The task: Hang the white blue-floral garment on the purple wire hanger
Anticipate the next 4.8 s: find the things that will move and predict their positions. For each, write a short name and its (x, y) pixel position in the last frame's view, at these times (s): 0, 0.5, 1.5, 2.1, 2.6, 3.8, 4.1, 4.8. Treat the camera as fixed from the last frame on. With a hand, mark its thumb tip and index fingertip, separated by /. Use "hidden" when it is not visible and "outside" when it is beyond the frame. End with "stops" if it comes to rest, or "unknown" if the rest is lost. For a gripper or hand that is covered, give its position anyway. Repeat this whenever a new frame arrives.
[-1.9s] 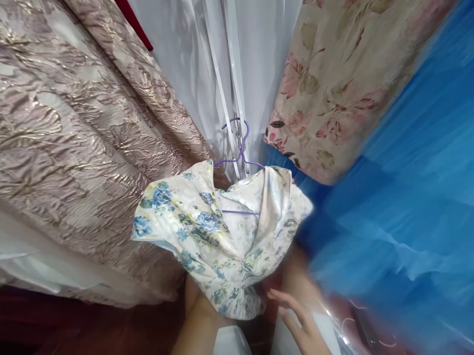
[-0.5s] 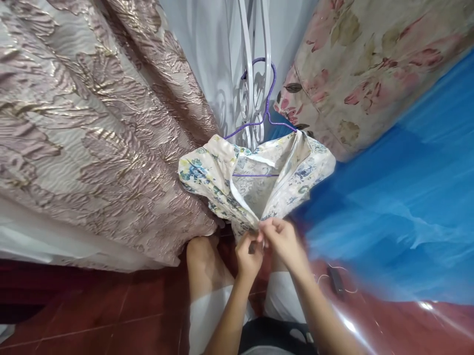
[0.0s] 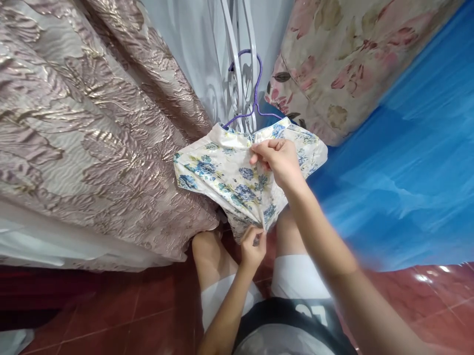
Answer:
white blue-floral garment: (246, 179) (254, 180) (259, 179) (246, 171) (263, 175) (292, 196) (283, 249) (292, 203)
left hand: (264, 232)/(266, 236) (249, 162)/(250, 149) (248, 132)/(244, 134) (163, 92)/(163, 94) (232, 195)/(235, 193) (285, 213)/(294, 212) (291, 213)/(293, 212) (247, 213)/(241, 228)
right hand: (252, 143)/(253, 156) (264, 159)/(268, 171) (241, 152)/(247, 164) (253, 190)/(261, 201) (257, 215)/(254, 215) (319, 182)/(322, 181) (302, 233)/(278, 236) (333, 121)/(332, 141)

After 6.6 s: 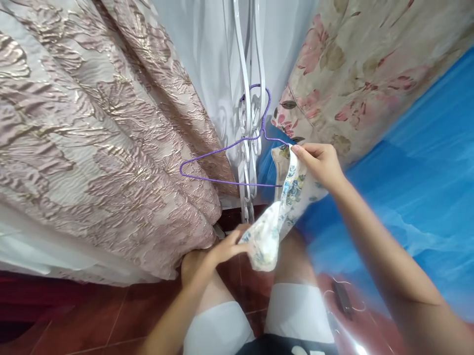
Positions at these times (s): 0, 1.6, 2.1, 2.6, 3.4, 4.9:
white blue-floral garment: (280, 212) hidden hidden (230, 208) (230, 206) (244, 203)
purple wire hanger: (256, 153) hidden hidden (246, 149) stops
right hand: (293, 147)/(309, 163) (311, 348)/(269, 291) (274, 303)/(256, 287) (255, 236)/(256, 233) (253, 238)/(256, 245) (255, 176)/(257, 188)

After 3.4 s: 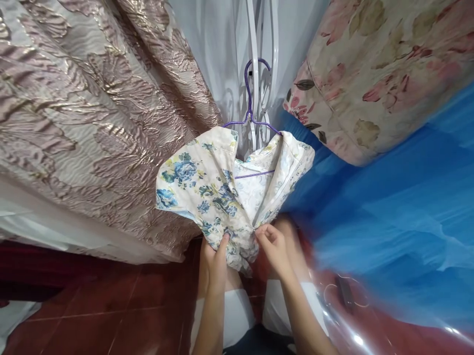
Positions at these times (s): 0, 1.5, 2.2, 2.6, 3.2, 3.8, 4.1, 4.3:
white blue-floral garment: (233, 197) (246, 195) (240, 183) (258, 210) (306, 254) (254, 209) (253, 212) (250, 198)
left hand: (225, 234)/(215, 227) (240, 175)/(246, 160) (154, 142)/(157, 147) (217, 202)/(221, 200) (269, 246)/(269, 247) (219, 208)/(221, 218) (202, 211)/(204, 207) (183, 180)/(181, 180)
right hand: (256, 231)/(258, 239) (260, 166)/(262, 179) (253, 224)/(258, 232) (257, 238)/(259, 241) (333, 201)/(342, 211) (276, 143)/(276, 159) (288, 153)/(285, 156) (298, 150)/(292, 150)

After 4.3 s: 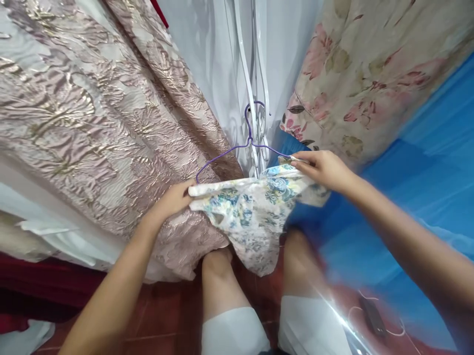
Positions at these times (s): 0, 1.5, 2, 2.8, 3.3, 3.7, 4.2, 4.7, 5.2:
white blue-floral garment: (256, 209) hidden hidden (255, 207) (262, 201) (266, 197) (263, 201) (263, 202) (266, 193)
purple wire hanger: (250, 160) hidden hidden (265, 159) stops
right hand: (293, 164)/(289, 164) (261, 274)/(247, 219) (277, 299)/(262, 290) (260, 237)/(263, 248) (269, 253)/(275, 264) (278, 243)/(280, 251) (265, 174)/(264, 180) (274, 185)/(276, 193) (261, 201)/(262, 205)

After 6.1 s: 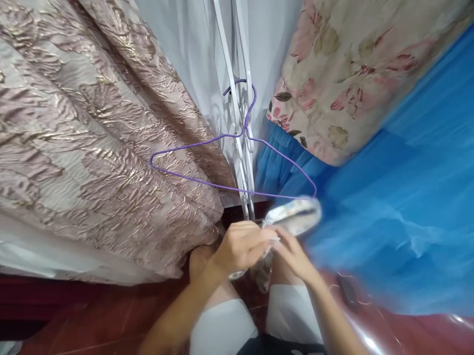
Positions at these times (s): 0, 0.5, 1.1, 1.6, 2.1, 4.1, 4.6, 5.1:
white blue-floral garment: (281, 225) (323, 252) (319, 254) (251, 214) (237, 196) (230, 213) (227, 206) (235, 197)
left hand: (270, 241)/(277, 240) (296, 276)/(295, 257) (260, 241)/(248, 247) (187, 220)/(183, 228) (174, 126)/(173, 99) (191, 242)/(215, 224) (218, 243)/(209, 232) (239, 249)/(237, 246)
right hand: (268, 240)/(266, 233) (334, 237)/(330, 243) (389, 204)/(375, 205) (279, 148)/(281, 154) (285, 151)/(286, 153) (256, 239)/(255, 231) (236, 236)/(236, 238) (249, 251)/(252, 254)

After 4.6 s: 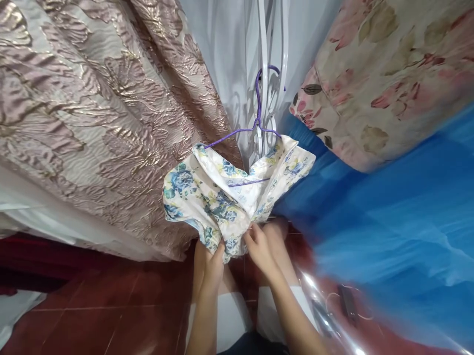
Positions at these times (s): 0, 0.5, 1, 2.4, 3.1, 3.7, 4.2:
white blue-floral garment: (237, 200) (247, 192) (241, 189) (246, 192) (244, 192) (248, 189) (241, 197)
left hand: (225, 236)/(217, 224) (245, 246)/(243, 242) (243, 243)/(241, 245) (250, 252)/(256, 248) (247, 255)/(254, 252) (252, 251)/(259, 250) (259, 271)/(265, 277)
right hand: (244, 232)/(244, 234) (256, 249)/(259, 253) (277, 241)/(272, 246) (253, 250)/(259, 259) (248, 252)/(253, 261) (258, 248)/(258, 256) (252, 149)/(251, 160)

